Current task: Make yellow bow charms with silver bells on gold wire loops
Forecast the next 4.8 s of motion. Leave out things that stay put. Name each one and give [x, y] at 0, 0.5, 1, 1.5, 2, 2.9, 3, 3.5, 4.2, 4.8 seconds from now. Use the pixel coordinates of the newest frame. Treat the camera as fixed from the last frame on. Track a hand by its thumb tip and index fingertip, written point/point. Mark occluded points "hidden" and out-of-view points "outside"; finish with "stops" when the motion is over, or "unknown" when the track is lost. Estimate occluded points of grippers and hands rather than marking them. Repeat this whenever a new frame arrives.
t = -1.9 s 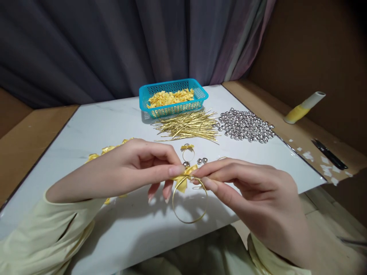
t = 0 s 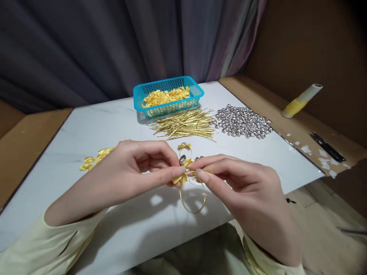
yellow ribbon bow with silver bell: [182, 173] [187, 168] [187, 168] [185, 167] [185, 174] [170, 195] [172, 195] [175, 193] [178, 195] [172, 186]
thin gold wire: [193, 193] [193, 187] [191, 187] [188, 187] [184, 189] [175, 206] [176, 205] [180, 204] [186, 203] [187, 182]
left hand: [185, 175]/[179, 176] [182, 172]/[182, 160] [184, 173]/[178, 167] [187, 176]/[181, 173] [185, 177]/[181, 175] [174, 192]/[172, 193] [173, 192]/[173, 194] [180, 191]/[174, 193] [177, 196]/[177, 196] [172, 185]/[172, 185]
right hand: [201, 172]/[195, 184] [201, 170]/[194, 180] [200, 171]/[195, 180] [200, 169]/[195, 179] [200, 174]/[193, 184] [190, 189]/[181, 194] [189, 189]/[179, 194] [190, 190]/[180, 195] [191, 193]/[181, 203] [195, 176]/[194, 176]

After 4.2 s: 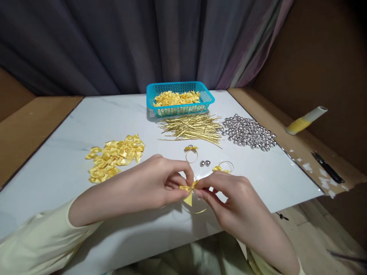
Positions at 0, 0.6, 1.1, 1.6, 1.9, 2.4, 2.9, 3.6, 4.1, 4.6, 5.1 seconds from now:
yellow ribbon bow with silver bell: [189, 192] [184, 183] [168, 172] [166, 175] stops
thin gold wire: [195, 202] [197, 181] [198, 180] [206, 185] [171, 215] [164, 204] [153, 186] [150, 191] [159, 180] [162, 199] [167, 227]
left hand: [187, 193]/[186, 193] [181, 182]/[181, 183] [166, 174]/[168, 171] [156, 183]/[175, 176] [161, 220]/[169, 216] [159, 241]/[174, 223] [160, 188]/[150, 201] [137, 178]/[140, 206] [129, 175]/[134, 201] [159, 211]/[165, 241] [165, 238]/[162, 256]
right hand: [201, 192]/[191, 200] [205, 177]/[203, 176] [220, 161]/[222, 156] [213, 171]/[215, 163] [178, 179]/[178, 174] [179, 172]/[181, 172] [180, 189]/[180, 184] [171, 192]/[163, 166] [180, 173]/[156, 178] [177, 218]/[175, 220] [170, 246]/[168, 228]

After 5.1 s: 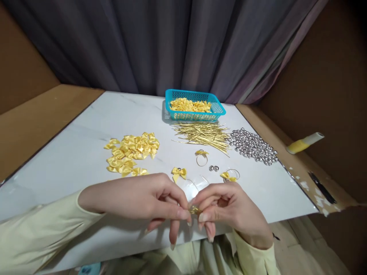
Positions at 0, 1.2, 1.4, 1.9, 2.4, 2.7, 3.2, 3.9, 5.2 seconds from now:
thin gold wire: [194, 209] [192, 211] [192, 213] [191, 212] [191, 211] [192, 211] [193, 207] [194, 191] [185, 182]
left hand: [194, 217]/[189, 234] [193, 214]/[186, 230] [192, 218]/[185, 233] [190, 222]/[188, 235] [191, 221]/[187, 234] [193, 214]/[188, 231] [190, 209]/[186, 227] [197, 189]/[198, 207] [179, 172]/[183, 174]
right hand: [199, 223]/[195, 210] [193, 223]/[194, 217] [191, 219]/[193, 218] [190, 220]/[193, 219] [190, 218]/[193, 218] [189, 215]/[193, 215] [190, 213]/[191, 211] [209, 205]/[194, 190] [186, 176]/[184, 180]

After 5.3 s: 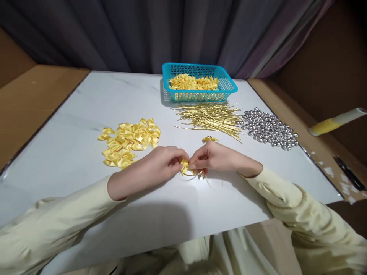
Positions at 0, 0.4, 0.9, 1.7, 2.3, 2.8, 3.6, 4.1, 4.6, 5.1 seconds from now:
yellow ribbon bow with silver bell: [186, 166] [188, 168] [189, 169] [190, 169] [194, 162] [195, 167] [195, 164] [197, 167] [196, 169] [196, 171]
thin gold wire: [192, 174] [194, 173] [195, 178] [194, 177] [196, 172] [199, 177] [201, 176] [205, 177] [204, 178] [203, 180]
left hand: [183, 164]/[189, 167] [190, 161]/[186, 169] [188, 165]/[191, 167] [188, 166]/[191, 164] [189, 162]/[193, 155] [193, 167]/[194, 159] [195, 164]/[196, 163] [194, 168]/[197, 167] [195, 168]/[193, 172] [196, 169]/[190, 175]
right hand: [192, 168]/[190, 172] [196, 167]/[193, 173] [195, 171]/[194, 177] [201, 169]/[202, 174] [197, 165]/[197, 160] [197, 170]/[199, 169] [202, 164]/[201, 167] [202, 168]/[203, 171] [201, 169]/[201, 172] [201, 171]/[201, 174]

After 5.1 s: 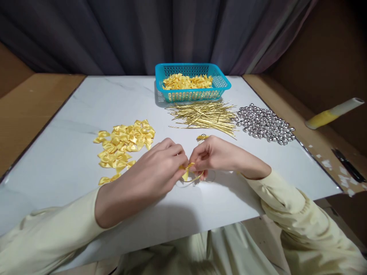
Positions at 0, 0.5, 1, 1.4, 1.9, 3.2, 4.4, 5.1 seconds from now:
yellow ribbon bow with silver bell: [186, 170] [186, 176] [188, 180] [189, 175] [190, 164] [194, 175] [187, 160] [186, 161]
thin gold wire: [194, 179] [192, 183] [193, 185] [195, 179] [196, 162] [200, 187] [196, 169] [194, 168]
left hand: [187, 169]/[182, 175] [184, 173]/[183, 180] [182, 174]/[185, 182] [186, 172]/[186, 176] [194, 158]/[187, 176] [196, 177]/[190, 191] [188, 165]/[186, 178] [183, 164]/[175, 179]
right hand: [192, 170]/[192, 173] [191, 176]/[191, 178] [193, 179]/[193, 182] [194, 175]/[191, 176] [197, 165]/[198, 168] [203, 174]/[200, 173] [195, 167]/[193, 154] [197, 185]/[203, 188]

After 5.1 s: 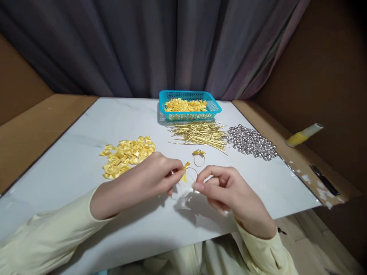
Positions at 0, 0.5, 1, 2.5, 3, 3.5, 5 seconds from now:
yellow ribbon bow with silver bell: [185, 172] [178, 168] [181, 182] [183, 198] [185, 199] [187, 197] [195, 188]
thin gold wire: [191, 177] [181, 172] [184, 189] [187, 206] [187, 208] [197, 206] [199, 201]
left hand: [182, 174]/[175, 187] [176, 169]/[166, 182] [180, 183]/[168, 198] [183, 199]/[176, 214] [189, 199]/[182, 214] [188, 198]/[182, 213] [194, 186]/[188, 201]

